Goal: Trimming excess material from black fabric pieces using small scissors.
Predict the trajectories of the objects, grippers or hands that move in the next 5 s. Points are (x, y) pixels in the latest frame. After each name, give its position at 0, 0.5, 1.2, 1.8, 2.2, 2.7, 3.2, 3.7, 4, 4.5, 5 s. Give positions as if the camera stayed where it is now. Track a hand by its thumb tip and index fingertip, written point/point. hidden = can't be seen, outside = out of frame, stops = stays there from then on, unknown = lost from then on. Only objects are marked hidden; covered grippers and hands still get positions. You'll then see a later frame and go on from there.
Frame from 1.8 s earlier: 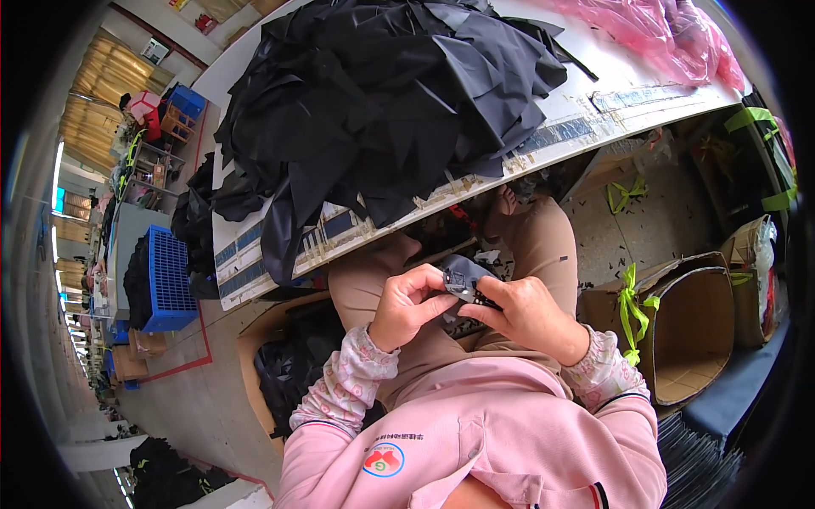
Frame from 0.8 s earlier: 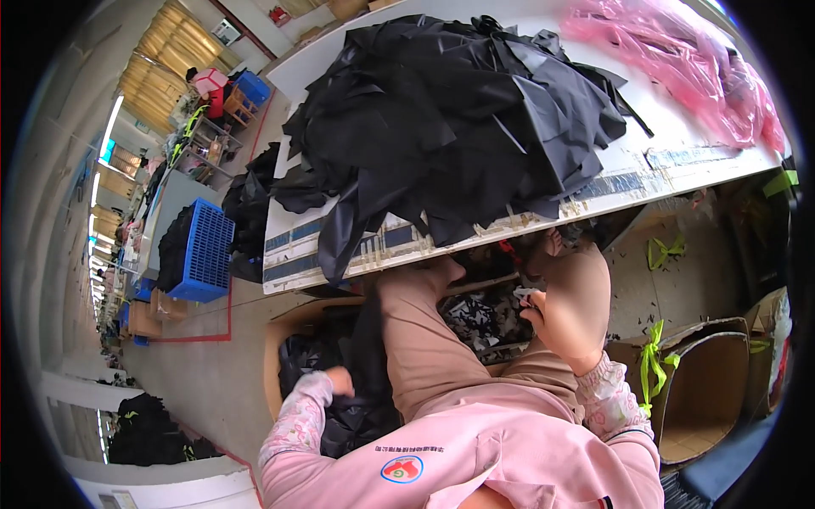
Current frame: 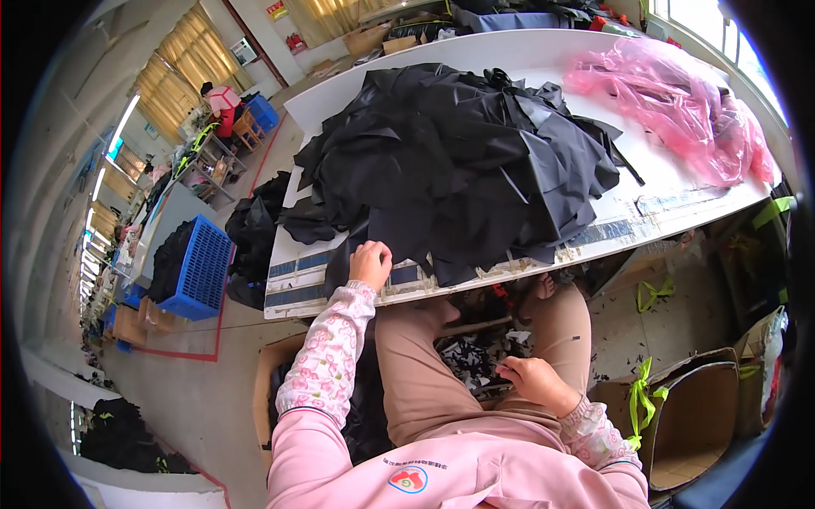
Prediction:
small thread scissors: (502, 370) (496, 376) (562, 318) (616, 329) (592, 292) (566, 290) (534, 323) (530, 336) (572, 307) (579, 306) (525, 325)
black fabric piece: hidden (376, 200) (457, 299) (556, 343) (530, 338) (516, 318) (486, 288) (498, 321) (497, 300) (510, 330) (502, 328)
left hand: (389, 262)/(387, 259) (401, 225)/(397, 204) (527, 368)/(541, 332) (518, 362)/(522, 312) (510, 354)/(527, 339) (516, 357)/(508, 330) (468, 304)/(474, 289) (489, 332)/(485, 316) (477, 325)/(464, 294) (480, 335)/(463, 292) (494, 338)/(495, 313)
right hand: (502, 374)/(506, 370) (495, 380)/(497, 375) (547, 317)/(546, 303) (591, 344)/(585, 339) (570, 305)/(558, 304) (548, 296)/(539, 293) (503, 343)/(523, 300) (504, 345)/(518, 319) (545, 318)/(556, 290) (560, 304)/(565, 290) (508, 333)/(514, 324)

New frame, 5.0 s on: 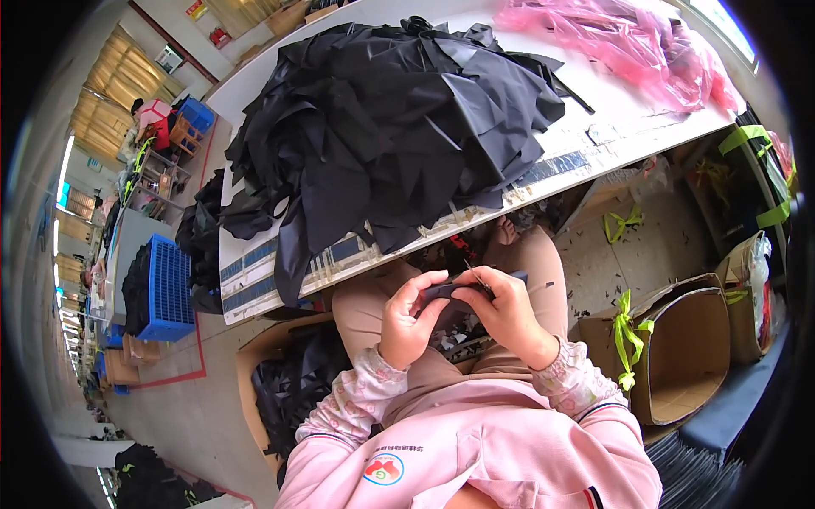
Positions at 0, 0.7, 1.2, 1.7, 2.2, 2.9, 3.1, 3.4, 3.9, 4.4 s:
small thread scissors: (479, 282) (484, 283) (484, 278) (489, 277) (522, 264) (472, 304) (459, 314) (457, 311) (459, 312) (473, 308)
black fabric piece: (453, 290) (462, 316) (472, 317) (464, 333) (467, 316) (445, 292) (446, 287) (442, 282) (444, 283) (455, 289)
left hand: (448, 302)/(443, 274) (447, 301)/(450, 289) (456, 324)/(458, 305) (450, 327)/(454, 316) (445, 320)/(448, 314) (436, 308)/(433, 300) (435, 309)/(432, 299) (441, 315)/(436, 308) (443, 318)/(436, 309) (442, 321)/(442, 311)
right hand: (461, 295)/(465, 283) (467, 301)/(470, 295) (466, 299)/(472, 297) (467, 304)/(463, 291) (492, 275)/(496, 255) (462, 318)/(470, 323) (454, 330)/(460, 342) (444, 333)/(465, 329) (448, 330)/(472, 331) (461, 323)/(485, 327)

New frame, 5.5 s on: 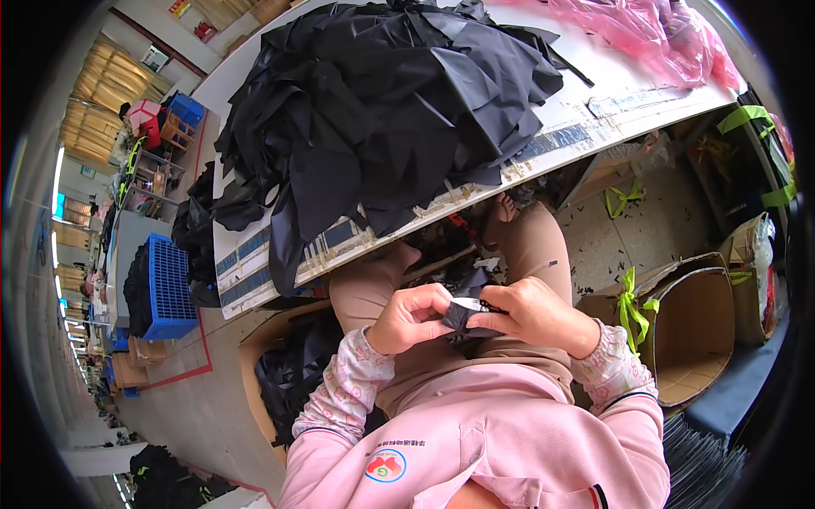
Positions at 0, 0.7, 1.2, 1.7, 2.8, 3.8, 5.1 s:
small thread scissors: (479, 305) (475, 334) (471, 344) (486, 316) (478, 305) (475, 280) (511, 246)
black fabric piece: (463, 312) (467, 361) (470, 369) (474, 344) (469, 290) hidden hidden
black fabric piece: (322, 186) (322, 186) (322, 186) (322, 186) (322, 186) (322, 186) (438, 273)
left hand: (451, 331)/(456, 322) (439, 349)/(443, 347) (443, 359)/(448, 359) (449, 335)/(453, 331) (459, 313)/(457, 306) (349, 339)/(342, 336) (405, 319)/(442, 271)
right hand: (476, 326)/(500, 312) (481, 359)/(499, 333) (479, 365)/(498, 341) (484, 346)/(505, 326) (475, 326)/(504, 314) (475, 294)/(485, 283) (476, 272)/(474, 259)

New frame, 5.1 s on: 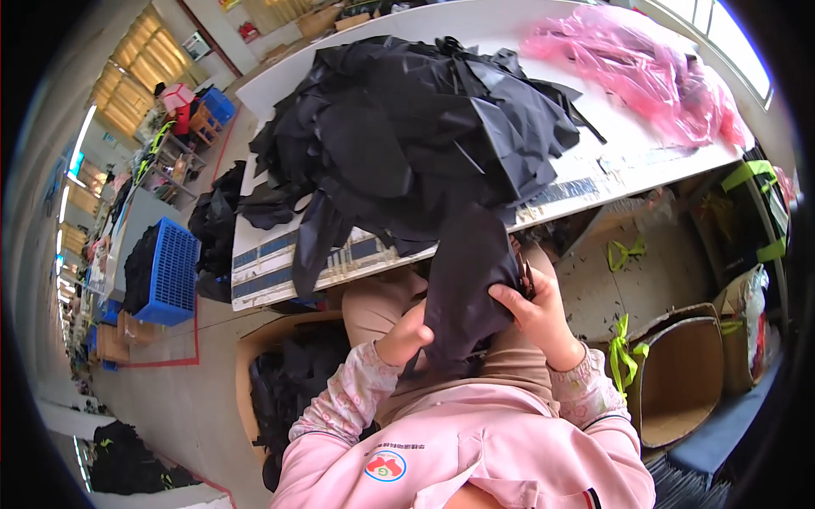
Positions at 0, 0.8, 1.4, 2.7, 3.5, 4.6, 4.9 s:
small thread scissors: (525, 275) (567, 253) hidden (491, 299) (500, 290) (467, 317) (470, 318)
black fabric piece: (466, 286) (486, 280) (456, 319) (482, 328) (481, 297) (463, 292) (464, 292)
left hand: (428, 326)/(461, 292) (454, 310)/(449, 270) (475, 318)/(472, 303) (461, 337)/(463, 326) (469, 333)/(471, 323) (452, 324)/(450, 313) unknown
right hand: (494, 293)/(492, 283) (538, 269)/(544, 248) (487, 313)/(485, 297) (472, 321)/(479, 316) (469, 315)/(480, 300) (457, 333)/(471, 328) (459, 333)/(475, 332)

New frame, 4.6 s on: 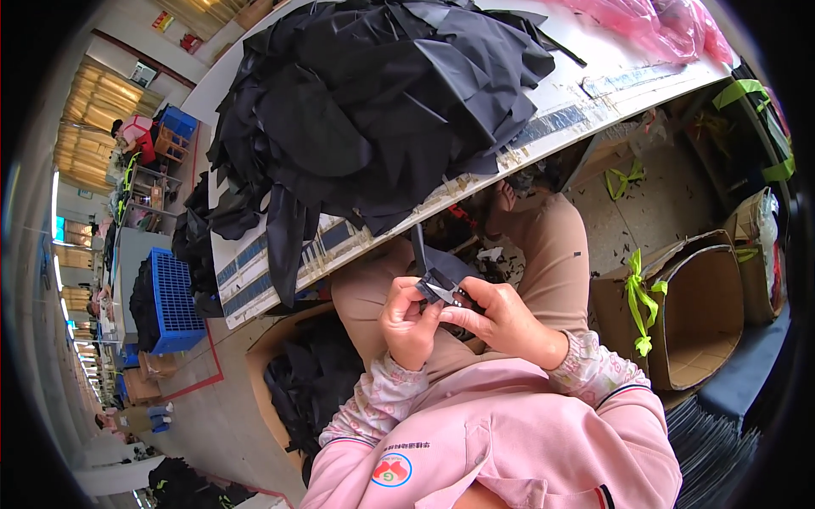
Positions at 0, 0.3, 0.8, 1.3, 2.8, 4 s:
small thread scissors: (455, 295) (458, 295) (460, 297) (463, 294) (482, 314) (476, 340)
black fabric piece: (439, 272) (440, 273) (440, 274) (442, 276) (471, 340) (471, 366)
right hand: (445, 317)/(462, 305) (449, 316)/(468, 308) (449, 315)/(468, 308) (454, 314)/(472, 310) (483, 338)/(505, 320) (484, 362)/(501, 335)

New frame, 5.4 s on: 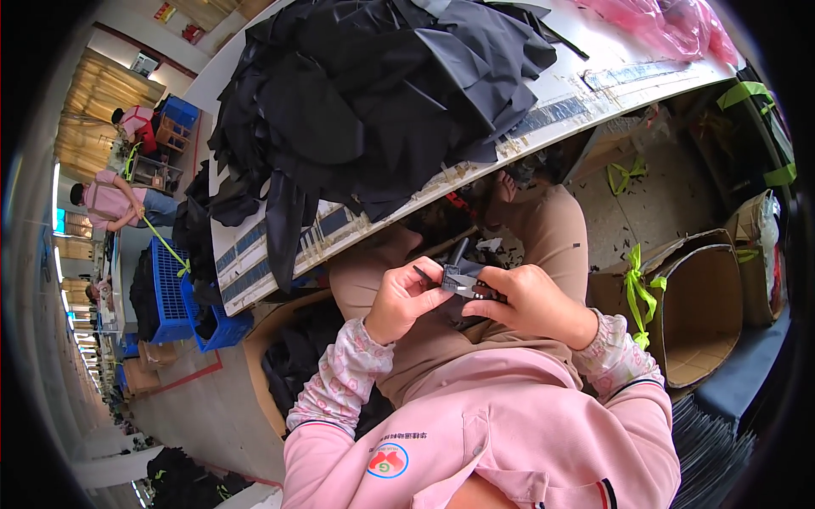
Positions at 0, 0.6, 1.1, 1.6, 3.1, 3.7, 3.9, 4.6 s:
small thread scissors: (472, 288) (473, 289) (483, 310) (478, 326) (478, 288) (470, 293) stops
black fabric piece: (461, 282) (461, 291) (470, 345) (468, 359) (466, 296) (457, 288) stops
left hand: (448, 293)/(448, 285) (450, 298)/(447, 289) (435, 339)/(440, 330) (432, 350)/(440, 345) (451, 310)/(453, 302) (446, 300)/(444, 296) stops
right hand: (471, 313)/(497, 294) (472, 308)/(501, 294) (486, 339)/(505, 315) (486, 353)/(502, 324) (474, 319)/(500, 297) (467, 320)/(494, 299) (466, 319)/(495, 300) (469, 311)/(499, 298)

